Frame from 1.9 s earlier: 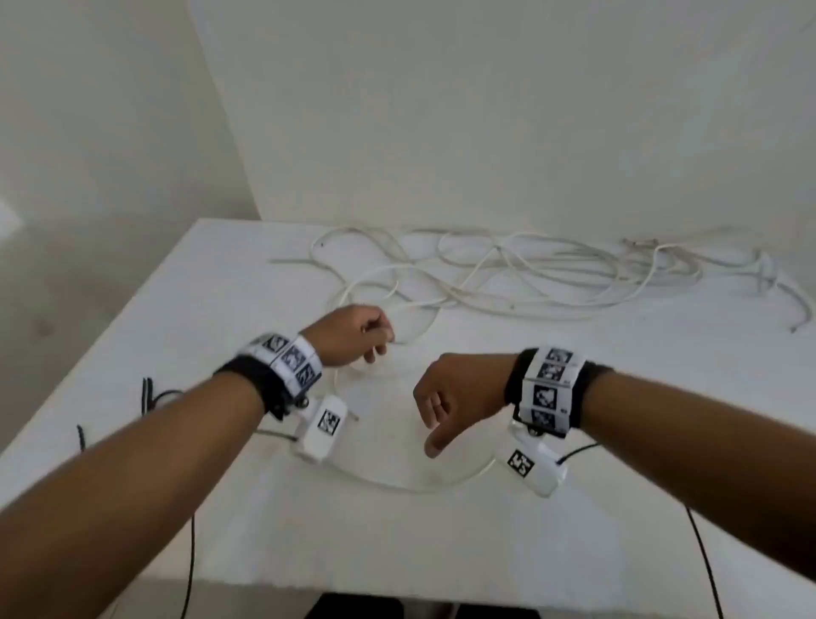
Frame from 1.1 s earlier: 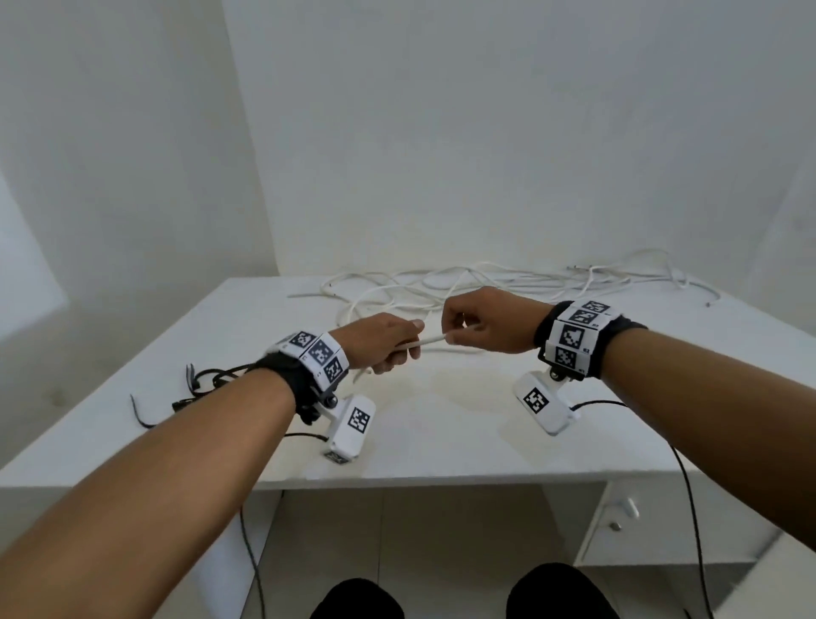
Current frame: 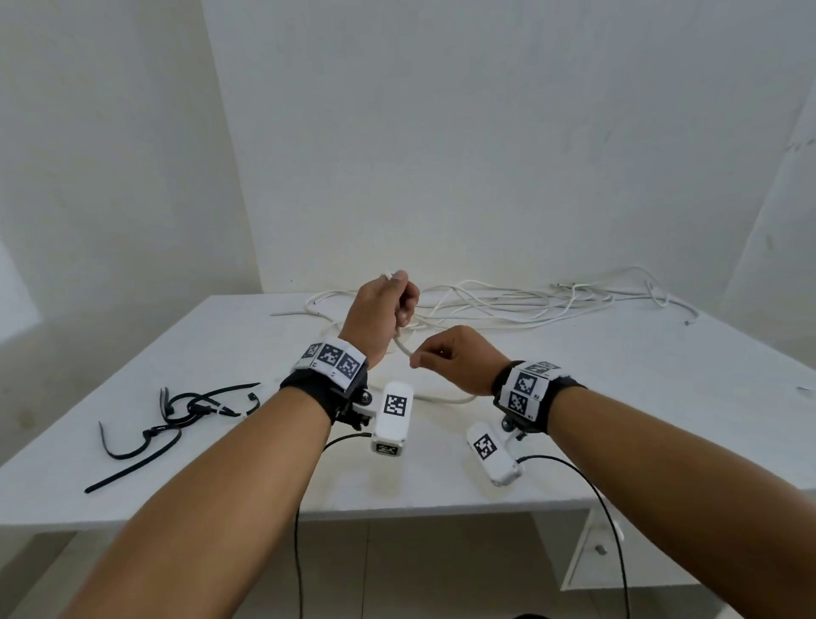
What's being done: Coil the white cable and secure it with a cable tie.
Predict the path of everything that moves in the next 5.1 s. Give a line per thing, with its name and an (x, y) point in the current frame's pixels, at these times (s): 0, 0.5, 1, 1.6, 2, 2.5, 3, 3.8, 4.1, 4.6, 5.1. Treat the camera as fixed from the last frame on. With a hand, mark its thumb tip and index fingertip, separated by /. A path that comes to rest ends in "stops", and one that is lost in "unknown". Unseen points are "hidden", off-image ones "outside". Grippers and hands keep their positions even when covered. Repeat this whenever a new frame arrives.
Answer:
white cable: (403, 346) (421, 349) (442, 334) (429, 289) (408, 334) (404, 355) (438, 307) (419, 293) (385, 265) (426, 335) (445, 297)
left hand: (402, 274)/(413, 299) (413, 299)/(402, 325) (435, 316)/(413, 354) (392, 281)/(379, 319) (391, 264)/(396, 286) (399, 304)/(393, 331) (426, 309)/(399, 334) (374, 224)/(384, 260) (405, 260)/(408, 295) (418, 313)/(405, 344) (438, 296)/(410, 323)
right hand: (415, 356)/(418, 365) (435, 359)/(442, 367) (450, 334)/(456, 341) (464, 294)/(475, 304) (413, 346)/(424, 359) (422, 357)/(421, 362) (445, 296)/(461, 300) (434, 307)/(433, 322) (406, 340)/(406, 355) (435, 338)/(440, 343) (453, 288)/(454, 302)

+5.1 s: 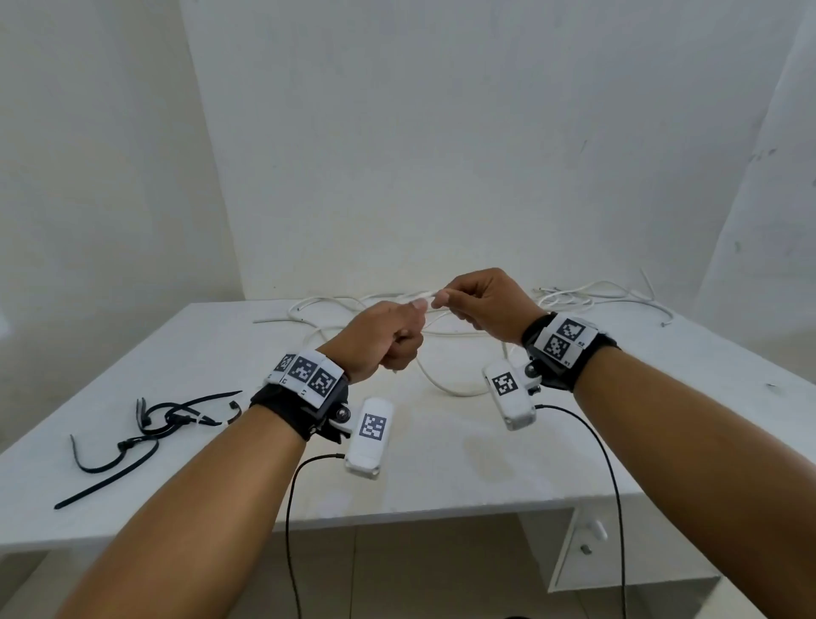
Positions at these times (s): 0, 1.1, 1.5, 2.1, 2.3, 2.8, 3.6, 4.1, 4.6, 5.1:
white cable: (428, 301) (394, 367) (419, 336) (413, 281) (388, 255) (382, 271) (416, 336) (416, 262) (367, 281) (403, 350)
left hand: (421, 299)/(393, 327) (398, 308)/(388, 343) (420, 332)/(405, 357) (396, 267)/(393, 314) (359, 237)/(381, 288) (414, 265)/(399, 307) (445, 352)/(408, 355) (404, 247)/(388, 294) (400, 271)/(397, 317) (409, 318)/(391, 354)
right hand: (436, 292)/(438, 305) (408, 368)/(408, 371) (420, 336)/(423, 333) (446, 295)/(444, 317) (446, 314)/(442, 330) (396, 354)/(400, 362) (429, 322)/(438, 315) (434, 301)/(430, 334) (394, 369)/(390, 371) (409, 352)/(415, 354)

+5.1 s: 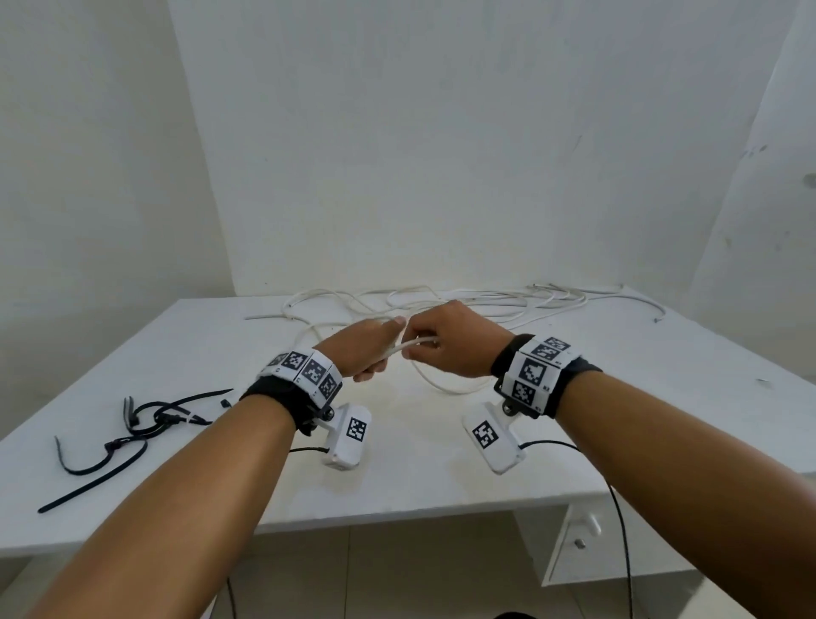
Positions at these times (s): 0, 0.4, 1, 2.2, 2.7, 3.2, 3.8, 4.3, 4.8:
white cable: (398, 347) (402, 318) (368, 294) (388, 328) (418, 326) (393, 321) (361, 340) (344, 351) (267, 371)
left hand: (404, 315)/(386, 352) (408, 337)/(376, 342) (352, 280)/(342, 306) (417, 330)/(377, 349) (428, 345)/(408, 352) (407, 336)/(393, 353) (347, 280)/(361, 356) (323, 302)/(354, 338) (240, 317)/(247, 348)
right hand: (405, 349)/(411, 351) (426, 311)/(432, 318) (457, 290)/(458, 293) (422, 349)/(416, 360) (419, 305)/(430, 307) (413, 318)/(400, 293) (390, 311)/(373, 301) (366, 314)/(352, 301) (272, 329)/(261, 319)

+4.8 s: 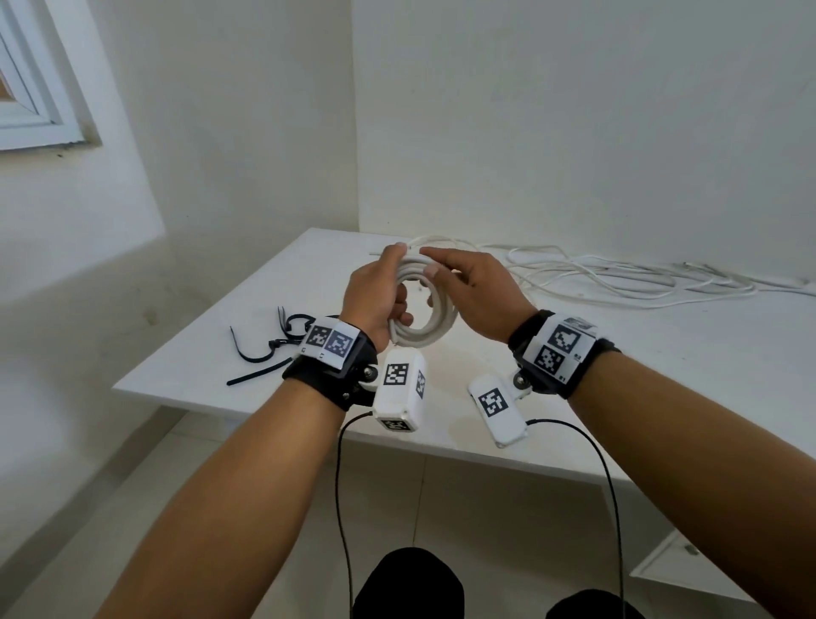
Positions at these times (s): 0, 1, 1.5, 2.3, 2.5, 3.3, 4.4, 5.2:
white cable: (421, 303) (258, 282) (424, 299) (568, 319) (568, 321) (555, 324) (542, 322) (549, 326)
white cable tie: hidden hidden (501, 275) (582, 267) (594, 262) (563, 259) (552, 272) (565, 284)
left hand: (403, 246)/(408, 277) (223, 237)/(238, 266) (406, 248)/(402, 275) (581, 264)/(575, 286) (585, 267)/(571, 288) (563, 269)/(550, 297) (535, 271)/(534, 292) (556, 278)/(557, 291)
right hand: (433, 262)/(420, 251) (352, 329)/(357, 330) (490, 290)/(493, 294) (573, 283)/(583, 277) (585, 272)/(594, 271) (563, 268)/(575, 264) (557, 285)/(556, 290) (574, 257)/(571, 267)

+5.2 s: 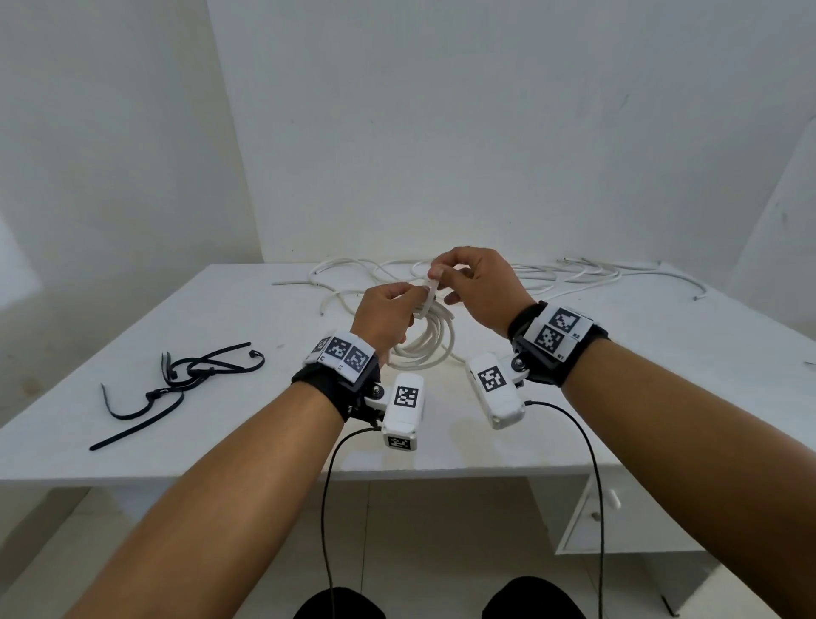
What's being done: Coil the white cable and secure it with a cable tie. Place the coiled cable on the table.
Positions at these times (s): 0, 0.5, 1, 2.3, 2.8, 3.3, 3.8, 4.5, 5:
white cable: (426, 334) (421, 329) (418, 331) (428, 336) (431, 338) (428, 338) (411, 324) (382, 331) (280, 293)
white cable tie: (430, 294) (417, 279) (425, 286) (443, 310) (442, 305) (433, 297) (407, 287) (392, 286) (288, 266)
left hand: (424, 289)/(430, 301) (411, 281)/(417, 297) (423, 283)/(426, 295) (442, 300)/(448, 299) (439, 299)/(446, 309) (427, 290)/(440, 302) (402, 265)/(410, 287) (384, 275)/(394, 306) (267, 259)/(285, 273)
right hand: (434, 268)/(435, 277) (420, 281)/(426, 275) (427, 280)/(424, 276) (434, 292)/(434, 297) (441, 285)/(438, 301) (435, 263)/(425, 272) (408, 259)/(413, 294) (380, 258)/(381, 276) (330, 342)/(347, 349)

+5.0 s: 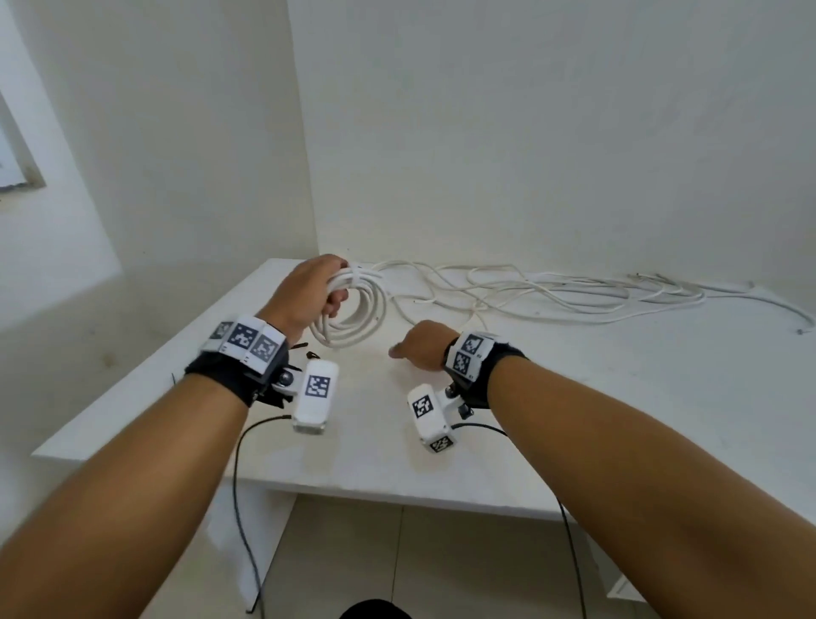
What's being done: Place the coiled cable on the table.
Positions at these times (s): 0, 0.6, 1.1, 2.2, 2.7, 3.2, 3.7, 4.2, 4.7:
white cable: (352, 308) (319, 250) (311, 273) (294, 284) stops
white cable tie: (354, 274) (318, 236) hidden hidden hidden hidden hidden hidden hidden
white cable: hidden hidden (426, 276) (449, 300) (417, 261) (405, 247) (424, 222) (442, 304) (446, 324)
left hand: (334, 265)/(351, 281) (320, 270)/(308, 251) (308, 280)/(304, 274) (433, 310)/(427, 300) (398, 269)/(392, 266) (375, 238)/(378, 243) (387, 206)/(389, 220) (436, 231)/(442, 248) (432, 277)/(423, 300)
right hand: (388, 353)/(404, 360) (371, 383)/(418, 329) (371, 392)/(422, 332) (368, 391)/(421, 330) (370, 389)/(424, 329) (389, 349)/(412, 333) (444, 261)/(437, 273) (447, 311)/(449, 323) (471, 327)/(472, 333)

